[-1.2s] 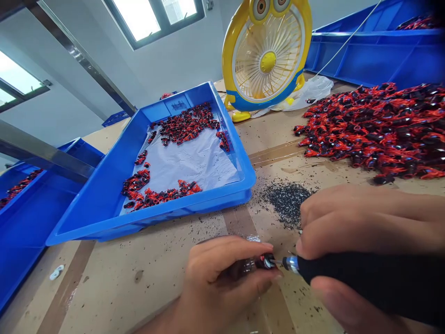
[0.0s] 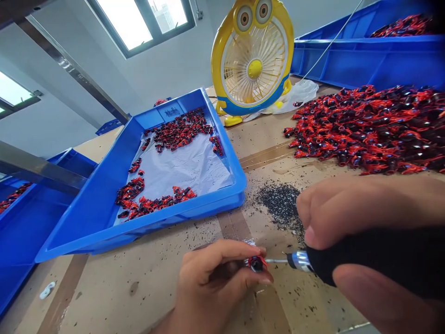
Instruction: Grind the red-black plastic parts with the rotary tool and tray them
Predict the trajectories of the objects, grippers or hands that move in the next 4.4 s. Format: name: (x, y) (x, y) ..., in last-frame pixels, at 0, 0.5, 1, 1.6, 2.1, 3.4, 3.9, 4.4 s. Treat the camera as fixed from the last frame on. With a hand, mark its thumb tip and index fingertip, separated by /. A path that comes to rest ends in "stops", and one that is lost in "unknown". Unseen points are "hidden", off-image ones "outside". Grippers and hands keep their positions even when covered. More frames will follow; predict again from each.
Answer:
black rotary tool: hidden (365, 266) (350, 274) (362, 270) (376, 263) (365, 261) (362, 261) (348, 263)
red-black plastic part: (256, 263) (256, 265) (257, 264) (258, 265) (256, 267) (242, 253) (242, 251) (250, 252)
left hand: (271, 270)/(268, 256) (276, 271)/(264, 262) (264, 259)/(264, 259) (276, 278)/(267, 261) (278, 284)/(262, 262) (257, 254)/(234, 252) (257, 252)/(233, 250) (254, 255)/(246, 252)

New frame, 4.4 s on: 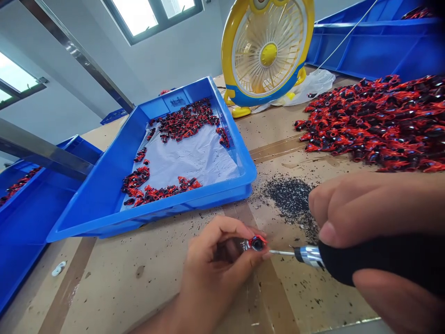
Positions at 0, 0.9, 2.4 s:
black rotary tool: (376, 256) (350, 259) (402, 234)
left hand: (261, 246)/(253, 242) (264, 251)/(258, 246) (276, 256)/(247, 245)

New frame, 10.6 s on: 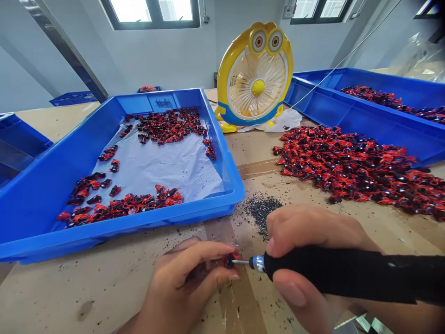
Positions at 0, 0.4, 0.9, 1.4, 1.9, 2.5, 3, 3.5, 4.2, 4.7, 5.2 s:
black rotary tool: (323, 271) (308, 270) (302, 271) (302, 272) (303, 272) (299, 272) (298, 268) (318, 257) (306, 266) (304, 271) (299, 270)
left hand: (237, 262)/(235, 253) (240, 262)/(236, 255) (236, 259)/(238, 257) (233, 259)/(238, 257) (230, 260)/(237, 258) (230, 261)/(238, 263) (225, 261)/(233, 257) (229, 264)/(234, 260) (228, 264)/(236, 259) (232, 265)/(236, 259) (227, 263)/(237, 259)
right hand: (263, 263)/(273, 257) (255, 267)/(263, 258) (252, 261)/(258, 258) (252, 266)/(257, 259) (256, 261)/(262, 261) (253, 260)/(258, 264) (246, 259)/(250, 259) (264, 250)/(274, 251) (249, 256)/(258, 258) (247, 257)/(257, 261) (251, 259)/(257, 262)

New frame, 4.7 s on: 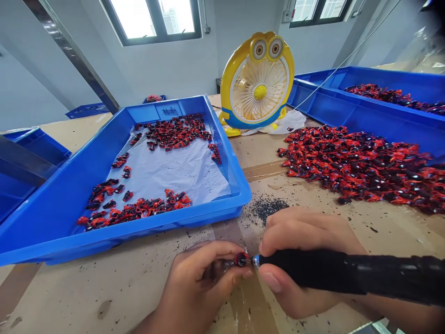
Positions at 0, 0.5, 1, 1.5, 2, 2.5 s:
black rotary tool: (313, 269) (308, 268) (301, 270) (325, 256) (318, 260) (302, 263)
right hand: (257, 256)/(267, 259) (261, 258)/(266, 261) (254, 255)/(259, 262) (269, 247)/(278, 253) (267, 250)/(273, 256) (256, 253)/(259, 258)

